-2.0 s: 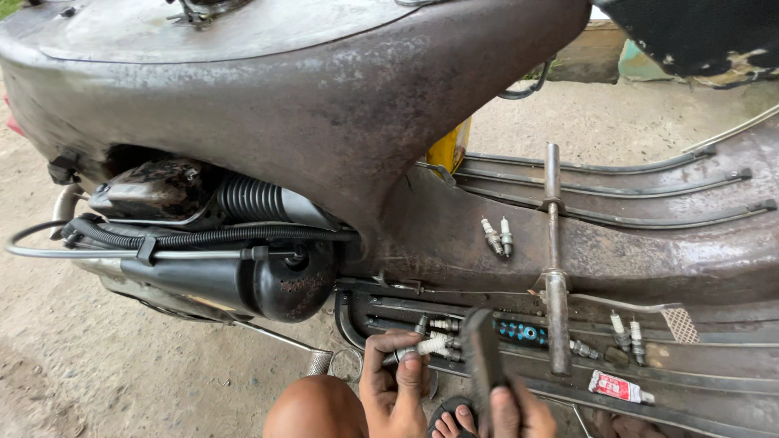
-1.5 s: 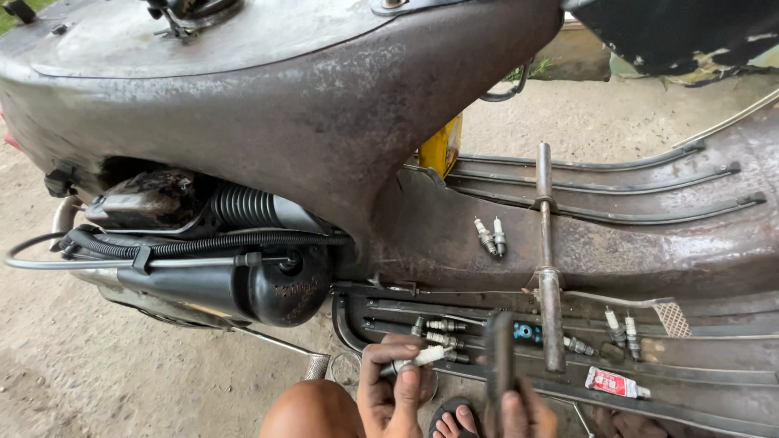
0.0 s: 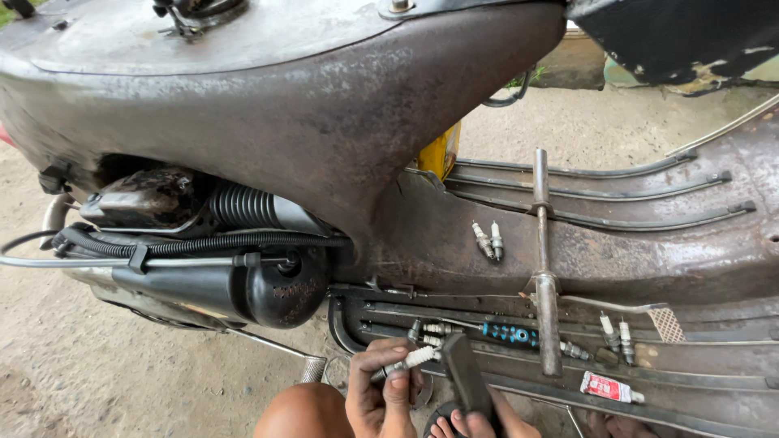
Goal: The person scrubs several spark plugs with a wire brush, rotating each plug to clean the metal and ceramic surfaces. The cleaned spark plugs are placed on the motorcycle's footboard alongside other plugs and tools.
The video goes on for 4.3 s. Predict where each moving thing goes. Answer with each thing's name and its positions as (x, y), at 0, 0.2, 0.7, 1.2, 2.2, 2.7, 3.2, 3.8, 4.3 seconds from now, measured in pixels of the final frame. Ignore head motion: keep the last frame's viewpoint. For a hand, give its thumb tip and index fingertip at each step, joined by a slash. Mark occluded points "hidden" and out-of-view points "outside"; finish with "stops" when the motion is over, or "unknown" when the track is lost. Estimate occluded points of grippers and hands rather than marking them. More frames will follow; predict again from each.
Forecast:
wire brush: hidden (519, 349) (509, 331) (512, 337) (471, 351) (477, 354) (455, 376) (459, 373) hidden
white ceramic spark plug: (407, 364) (416, 364) (436, 367) (439, 373) (429, 363) (433, 360) (404, 353) (405, 356) (389, 358)
left hand: (399, 373)/(408, 362) (409, 374)/(416, 364) (427, 382)/(433, 368) (435, 389)/(442, 374) (439, 370)/(443, 363) (437, 364)/(442, 358) (408, 354)/(411, 347) (411, 354)/(408, 349) (396, 361)/(393, 357)

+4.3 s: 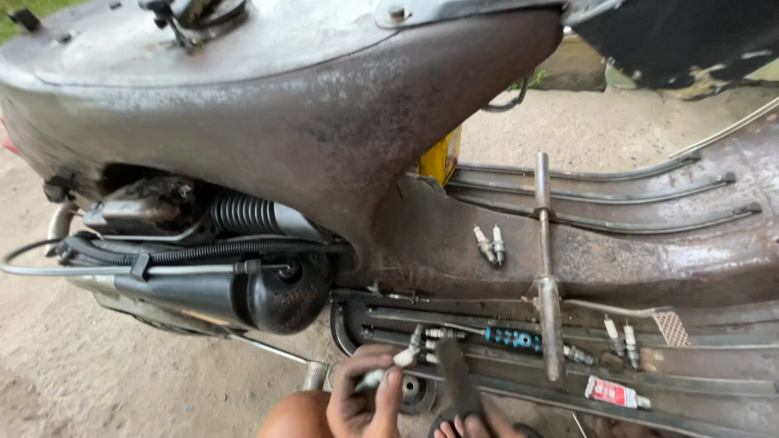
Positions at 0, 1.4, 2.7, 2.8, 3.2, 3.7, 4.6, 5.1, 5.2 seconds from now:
wire brush: hidden (512, 345) (475, 379) (491, 371) (531, 349) (527, 363) (497, 356) (526, 369) (536, 368)
white ceramic spark plug: (389, 367) (435, 378) (408, 385) (414, 385) (430, 394) (434, 399) (421, 390) (422, 391) (431, 392)
left hand: (396, 370)/(393, 367) (450, 385)/(393, 320) (423, 381)/(407, 382) (430, 387)/(415, 384) (448, 398)/(437, 393) (454, 406)/(443, 390) (435, 391)/(424, 389) (426, 395)/(420, 384) (436, 397)/(430, 385)

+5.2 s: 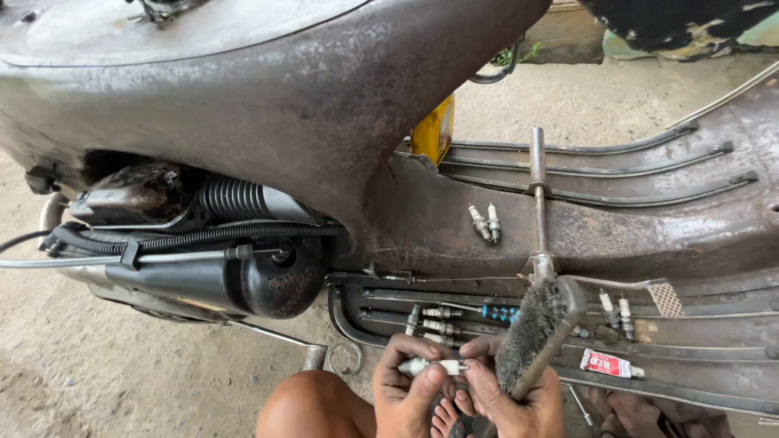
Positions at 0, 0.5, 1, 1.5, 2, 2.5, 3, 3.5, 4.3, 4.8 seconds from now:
wire brush: (537, 341) (530, 339) (522, 342) (453, 343) (491, 334) (529, 325) (509, 316) (528, 324) (442, 334) (447, 339)
white ceramic spark plug: (433, 366) (428, 372) (426, 368) (409, 353) (412, 356) (456, 367) (434, 365) (439, 357) (421, 355) (420, 348)
left hand: (438, 370)/(432, 359) (442, 373)/(431, 364) (435, 369)/(435, 355) (421, 358)/(417, 353) (427, 357)/(406, 335) (473, 374)/(458, 337) (441, 377)/(432, 349) (431, 367)/(446, 344) (435, 363)/(426, 337) (429, 360)/(422, 332)
right hand: (472, 364)/(466, 357) (470, 371)/(464, 361) (464, 367)/(461, 361) (462, 377)/(471, 331) unknown

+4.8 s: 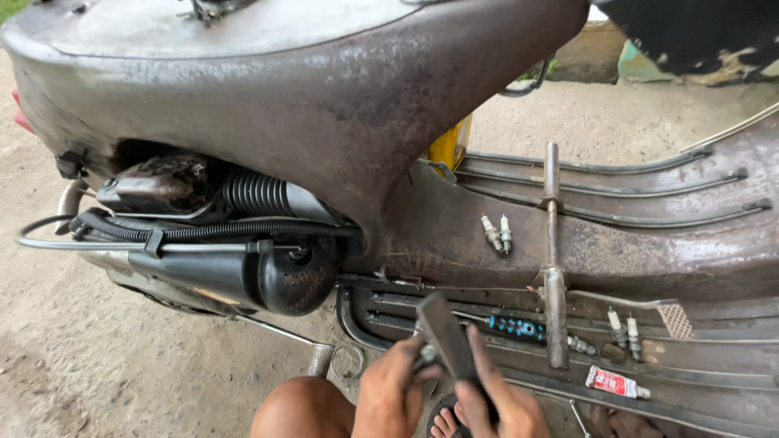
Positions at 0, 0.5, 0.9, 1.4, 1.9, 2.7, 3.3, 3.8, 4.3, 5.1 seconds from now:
wire brush: (453, 348) (543, 346) (472, 357) (448, 342) (498, 324) (531, 341) (481, 350) (456, 346) (491, 370) (467, 345)
white ceramic spark plug: (427, 355) (438, 355) (439, 370) (432, 362) (431, 373) (456, 370) (442, 369) (448, 372) (455, 380) (466, 392)
left hand: (435, 367)/(430, 339) (419, 367)/(438, 327) (436, 382)/(431, 358) (433, 377)/(431, 359) (427, 384)/(431, 360) (452, 390)/(462, 353) (442, 377)/(452, 353) (441, 378)/(443, 353) (453, 374)/(448, 358) (455, 385)/(466, 363)
right hand: (466, 389)/(477, 333) (558, 379)/(511, 336) (500, 401)/(490, 361) (469, 368)/(458, 326) (502, 373)/(478, 349) (481, 379)/(476, 360) (511, 378)/(480, 362) (479, 368)/(455, 345) (458, 402)/(467, 373) (485, 368)/(479, 328)

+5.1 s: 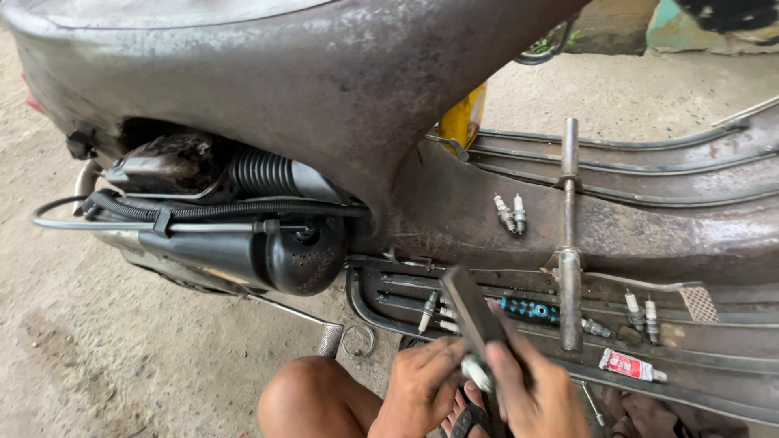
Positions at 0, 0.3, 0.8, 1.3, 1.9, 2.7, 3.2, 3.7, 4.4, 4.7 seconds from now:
wire brush: (477, 325) (561, 314) (521, 373) (479, 336) (513, 338) (566, 288) (568, 273) (571, 257) (513, 299) (538, 307)
white ceramic spark plug: (475, 371) (497, 371) (496, 398) (457, 336) (417, 309) stops
white ceramic spark plug: (505, 214) (505, 214) (505, 214) (505, 214) (505, 214) (505, 214) (502, 208) (505, 259) (480, 307) (482, 306)
left hand: (464, 364)/(476, 343) (485, 377)/(489, 346) (492, 392)/(502, 370) (456, 344)/(464, 337) (417, 322)/(400, 304) (494, 290)/(488, 285) (496, 236)/(509, 221) (509, 269)/(501, 257) (486, 311)/(487, 307) (481, 319)/(485, 303)
right hand: (495, 348)/(490, 308) (542, 361)/(525, 334) (512, 411)/(508, 394) (463, 364)/(469, 353) (493, 364)/(496, 359) (539, 298)/(533, 292) unknown

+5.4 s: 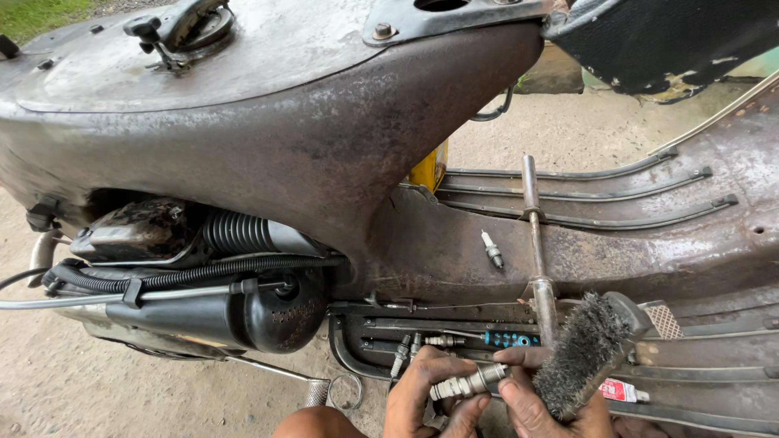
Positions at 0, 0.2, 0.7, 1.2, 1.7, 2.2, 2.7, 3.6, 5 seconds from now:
wire brush: (587, 359) (587, 358) (596, 352) (601, 399) (582, 410) (555, 373) (611, 408) outside (599, 357)
white ceramic spark plug: (469, 383) (470, 383) (461, 352) (555, 419) (558, 394) (467, 354) (522, 396) (573, 374) (569, 380)
left hand: (490, 398)/(475, 373) (491, 400)/(476, 370) (474, 369)/(469, 353) (557, 428)/(563, 404) (568, 417)/(551, 398) (476, 370)/(474, 358) (528, 414)/(525, 410) (589, 379)/(557, 387) (576, 390)/(548, 381)
right hand: (507, 387)/(500, 357) (508, 386)/(500, 358) (538, 369)/(526, 358) (560, 412)/(550, 398) (551, 432)/outside (581, 383)/(522, 392) (569, 426)/(566, 415) outside (590, 377)/(600, 369)

